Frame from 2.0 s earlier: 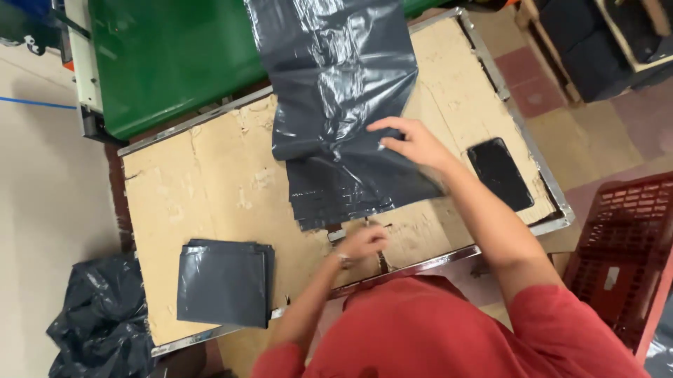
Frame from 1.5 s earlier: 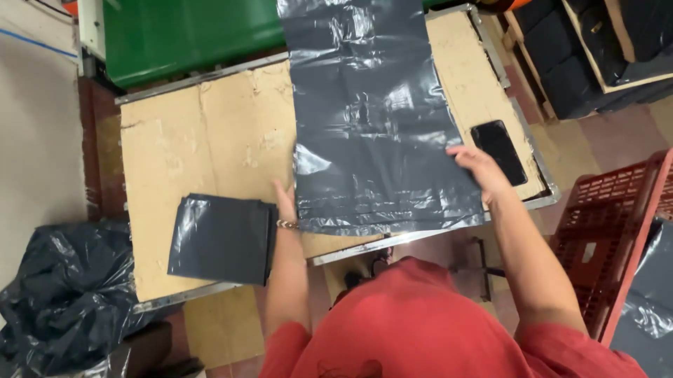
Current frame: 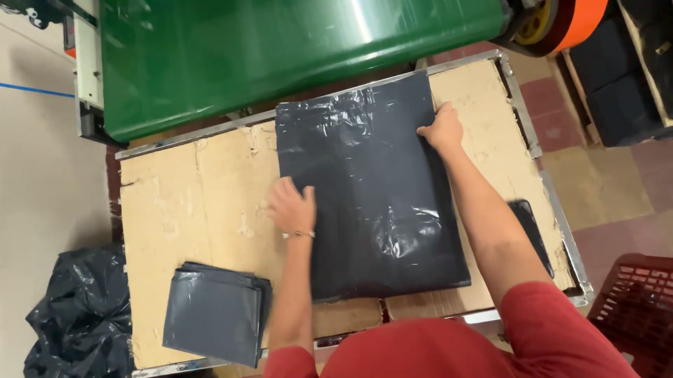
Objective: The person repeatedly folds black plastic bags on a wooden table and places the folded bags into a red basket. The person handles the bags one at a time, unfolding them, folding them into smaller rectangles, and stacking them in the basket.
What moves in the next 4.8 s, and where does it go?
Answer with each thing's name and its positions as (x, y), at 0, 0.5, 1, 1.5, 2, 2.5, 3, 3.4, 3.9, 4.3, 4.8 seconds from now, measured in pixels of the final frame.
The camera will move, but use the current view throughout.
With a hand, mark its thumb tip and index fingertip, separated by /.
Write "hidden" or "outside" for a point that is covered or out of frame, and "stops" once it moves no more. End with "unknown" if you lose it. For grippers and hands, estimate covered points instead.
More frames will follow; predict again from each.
black plastic bag: (370, 189) (371, 187) (374, 240) (362, 256) (362, 263) (370, 267) (421, 268) (432, 270) (207, 322) (192, 329) outside
left hand: (310, 188)/(286, 178) (383, 209)/(375, 188) (276, 192)/(308, 187) (300, 281)/(290, 250) (290, 286)/(294, 286) (338, 316)/(332, 320) (372, 223)/(377, 243) (399, 248)/(394, 241) (182, 322)/(167, 322) (186, 307)/(167, 308) outside/(172, 362)
right hand: (417, 133)/(439, 114) (421, 123)/(431, 113) (450, 207)/(445, 197) (456, 281)/(443, 248) (452, 289)/(442, 285) (376, 321)/(367, 297) (451, 300)/(443, 296) (449, 295)/(456, 297) (281, 312)/(280, 295) (254, 321)/(258, 305) outside/(231, 346)

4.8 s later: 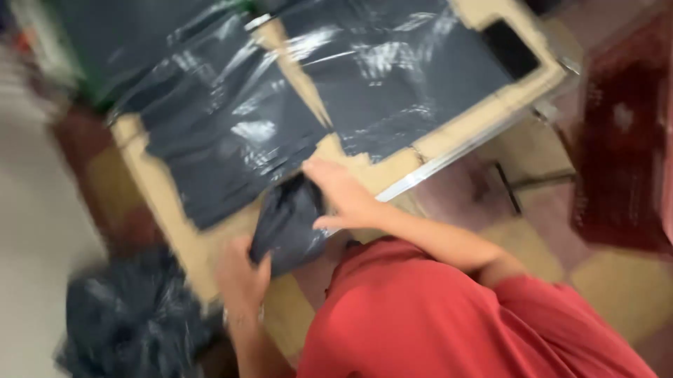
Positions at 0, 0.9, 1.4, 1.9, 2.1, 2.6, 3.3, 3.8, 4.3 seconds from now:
black plastic bag: (289, 223) outside outside outside outside hidden hidden hidden hidden
black plastic bag: (210, 116) (210, 116) (210, 116) (210, 116) (210, 116) (196, 122) (188, 124) (208, 139) (206, 129)
left hand: (267, 259)/(250, 240) outside outside (639, 200)/(638, 185) (464, 196)/(457, 195) (312, 285)/(312, 285) (289, 226)/(287, 222) (254, 166)/(257, 162) (231, 172)/(238, 168)
right hand: (320, 227)/(308, 172) outside outside outside (506, 142)/(501, 128) (254, 130)/(261, 110) (227, 135)/(234, 126) (253, 137)/(259, 131) (282, 94)/(269, 106)

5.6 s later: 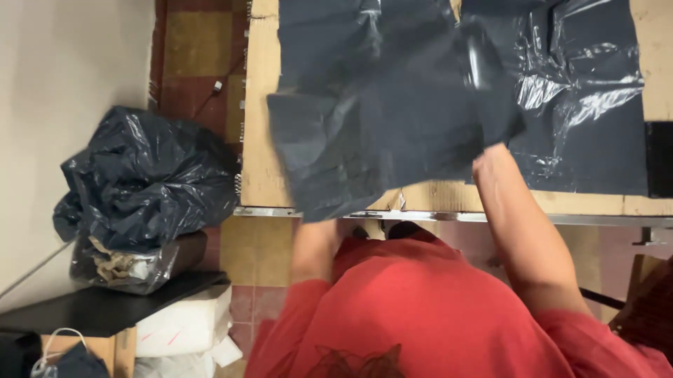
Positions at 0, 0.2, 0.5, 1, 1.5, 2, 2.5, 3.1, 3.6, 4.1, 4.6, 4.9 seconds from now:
black plastic bag: (379, 105) (370, 118) (374, 130) (371, 134) (376, 128) (377, 136) (375, 135) (380, 127) (372, 133) (368, 134) stops
left hand: (351, 161)/(363, 170) (281, 178)/(304, 179) (291, 186)/(281, 182) (417, 214)/(420, 184) (358, 144)/(358, 147) (362, 143)/(357, 142) (340, 122)/(328, 136) (361, 150)/(362, 133) (399, 182)/(400, 175) (430, 224)/(429, 186) (399, 214)/(407, 205) (404, 223)/(406, 219)
right hand: (475, 91)/(442, 104) (469, 123)/(438, 134) (475, 145)/(444, 155) (454, 162)/(454, 171) (430, 137)/(430, 142) (445, 129)/(437, 132) (408, 132)/(416, 123) (428, 158)/(427, 144) (462, 178)/(455, 178) (430, 197)/(430, 196) (440, 149)/(443, 153) (420, 148)/(429, 153)

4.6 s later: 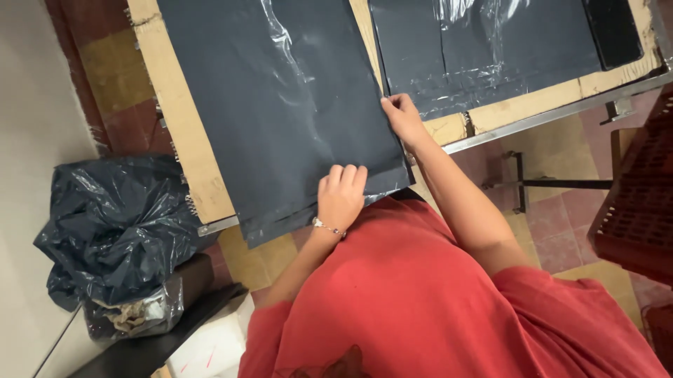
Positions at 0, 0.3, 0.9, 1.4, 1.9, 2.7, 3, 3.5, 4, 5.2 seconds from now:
black plastic bag: (286, 110) (288, 110) (276, 97) (294, 101) (266, 48) (274, 30) (268, 24) (295, 66) (291, 68) (332, 113)
left hand: (356, 182)/(361, 170) (367, 187)/(368, 183) (334, 206)/(322, 175) (238, 255)/(242, 231) (69, 46)/(104, 41) (275, 30)/(256, 6) (245, 40)/(251, 29) (203, 92)/(201, 80) (243, 149)/(239, 125) (286, 132)/(278, 135)
right hand: (380, 98)/(386, 100) (358, 106)/(371, 106) (360, 133)/(370, 96) (423, 132)/(399, 130) outside outside outside (357, 6)/outside (375, 54)/(361, 31) (372, 125)/(376, 130)

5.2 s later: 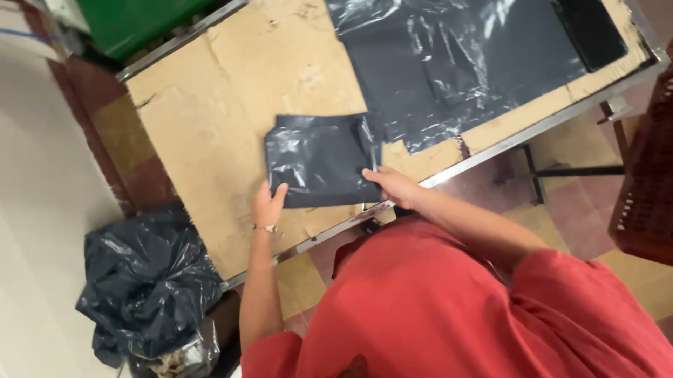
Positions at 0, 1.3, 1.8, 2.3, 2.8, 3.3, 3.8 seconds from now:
black plastic bag: (323, 160) (278, 186) stops
black plastic bag: (457, 58) (449, 11) (439, 27) (465, 108) (483, 115) (560, 236) outside
left hand: (282, 185)/(275, 187) (391, 104)/(377, 111) (374, 117)/(357, 126) (386, 136)/(376, 134) (405, 171)/(387, 168) (415, 305)/(390, 255) unknown
right hand: (361, 170)/(368, 170) outside (507, 12)/(508, 0) (544, 104)/(551, 78) (563, 156)/(570, 145) outside outside

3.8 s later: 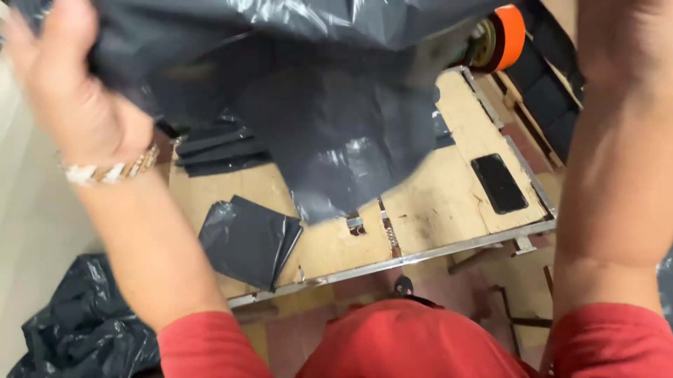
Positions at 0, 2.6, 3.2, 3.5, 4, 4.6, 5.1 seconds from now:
black plastic bag: (316, 84) (338, 60) (333, 9) (361, 158) (366, 187) (364, 183) (362, 180)

